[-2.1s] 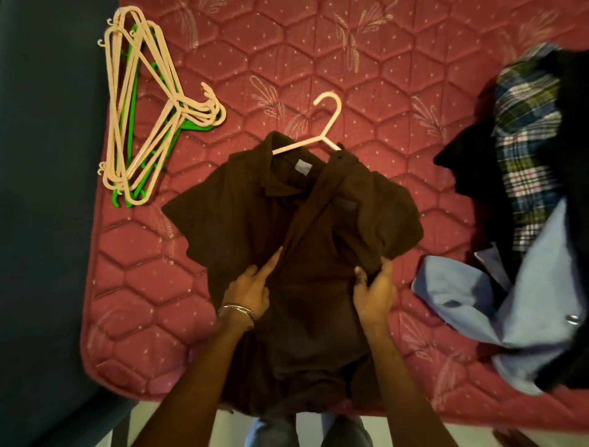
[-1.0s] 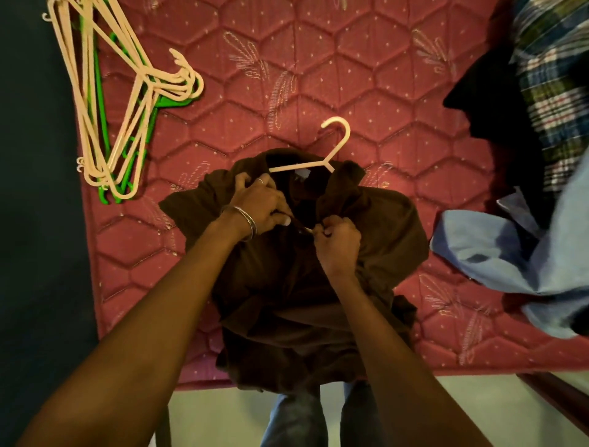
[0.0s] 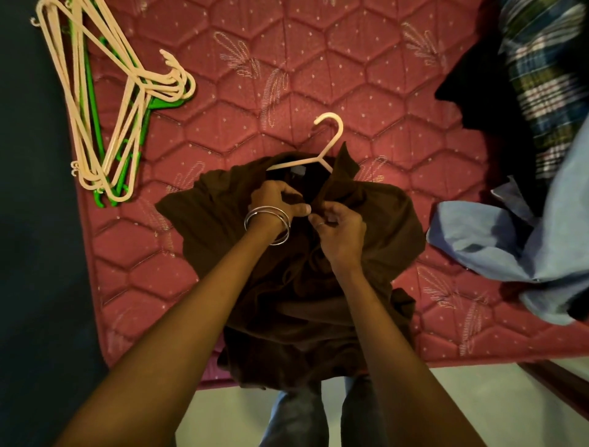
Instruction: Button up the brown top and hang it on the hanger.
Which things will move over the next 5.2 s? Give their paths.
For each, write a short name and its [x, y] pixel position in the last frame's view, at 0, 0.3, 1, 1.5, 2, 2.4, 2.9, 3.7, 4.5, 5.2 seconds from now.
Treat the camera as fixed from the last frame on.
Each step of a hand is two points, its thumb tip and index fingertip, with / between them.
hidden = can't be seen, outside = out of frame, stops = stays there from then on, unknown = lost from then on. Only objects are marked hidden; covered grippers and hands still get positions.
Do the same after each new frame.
left hand: [311, 209]/[300, 199] [307, 206]/[294, 196] [301, 209]/[291, 202] [307, 215]/[292, 199] [303, 214]/[297, 192] [309, 220]/[301, 187] [306, 212]/[303, 187] [316, 210]/[298, 199] [299, 210]/[290, 192] [301, 217]/[293, 191]
right hand: [310, 214]/[315, 203] [311, 213]/[317, 202] [304, 219]/[306, 213] [307, 229]/[311, 215] [312, 221]/[311, 214] [319, 212]/[318, 207] [318, 210]/[319, 204] [316, 227]/[318, 217] [308, 218]/[310, 216] [308, 227]/[315, 230]

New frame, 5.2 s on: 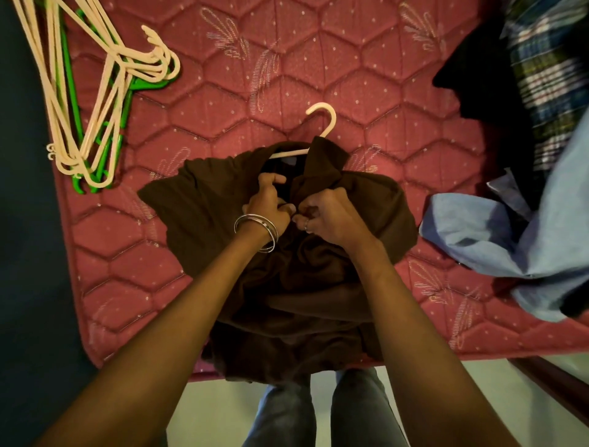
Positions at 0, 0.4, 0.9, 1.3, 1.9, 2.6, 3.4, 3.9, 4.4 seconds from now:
left hand: [289, 207]/[281, 180] [300, 212]/[291, 179] [269, 206]/[273, 192] [272, 191]/[273, 181] [292, 183]/[284, 175] [294, 187]/[285, 178] [294, 187]/[288, 177] [305, 184]/[297, 175] [308, 182]/[296, 175]
right hand: [297, 218]/[303, 221] [298, 212]/[305, 215] [288, 181]/[312, 183] [306, 177]/[309, 178] [301, 189]/[301, 185] [308, 188]/[300, 181] [326, 202]/[324, 192] [314, 194]/[317, 183] [320, 193]/[310, 191]

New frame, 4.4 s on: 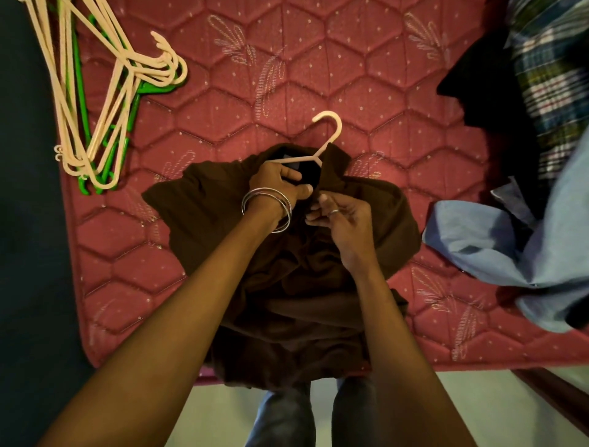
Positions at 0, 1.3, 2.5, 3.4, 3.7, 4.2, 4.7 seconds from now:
peach plastic hanger: [315, 158] [322, 148] [318, 156] [316, 163] [309, 159] [305, 161] [318, 141]
left hand: [312, 187]/[300, 180] [290, 198]/[290, 182] [303, 206]/[296, 177] [278, 167]/[273, 152] [269, 170]/[268, 155] [263, 179]/[267, 160] [251, 201]/[239, 167]
right hand: [323, 198]/[313, 196] [308, 212]/[307, 213] [327, 209]/[323, 215] [355, 156]/[371, 148] [325, 190]/[332, 172] [371, 186]/[370, 182] [328, 136]/[327, 122]

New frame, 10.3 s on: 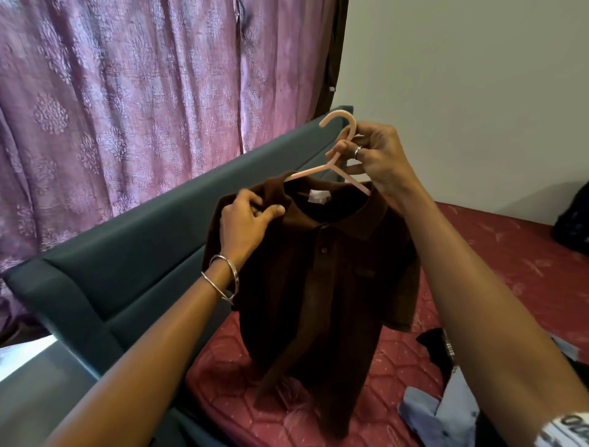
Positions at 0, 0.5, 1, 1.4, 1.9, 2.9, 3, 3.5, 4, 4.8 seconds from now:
brown polo top: [313, 281] [301, 278] [198, 334] hidden hidden hidden hidden hidden hidden hidden
peach plastic hanger: [330, 165] [311, 162] [9, 193] hidden hidden hidden hidden hidden hidden hidden
left hand: [282, 210]/[262, 208] [273, 179]/[266, 176] outside unknown
right hand: [338, 144]/[335, 144] [318, 138]/[316, 140] [86, 209]/[43, 123] unknown

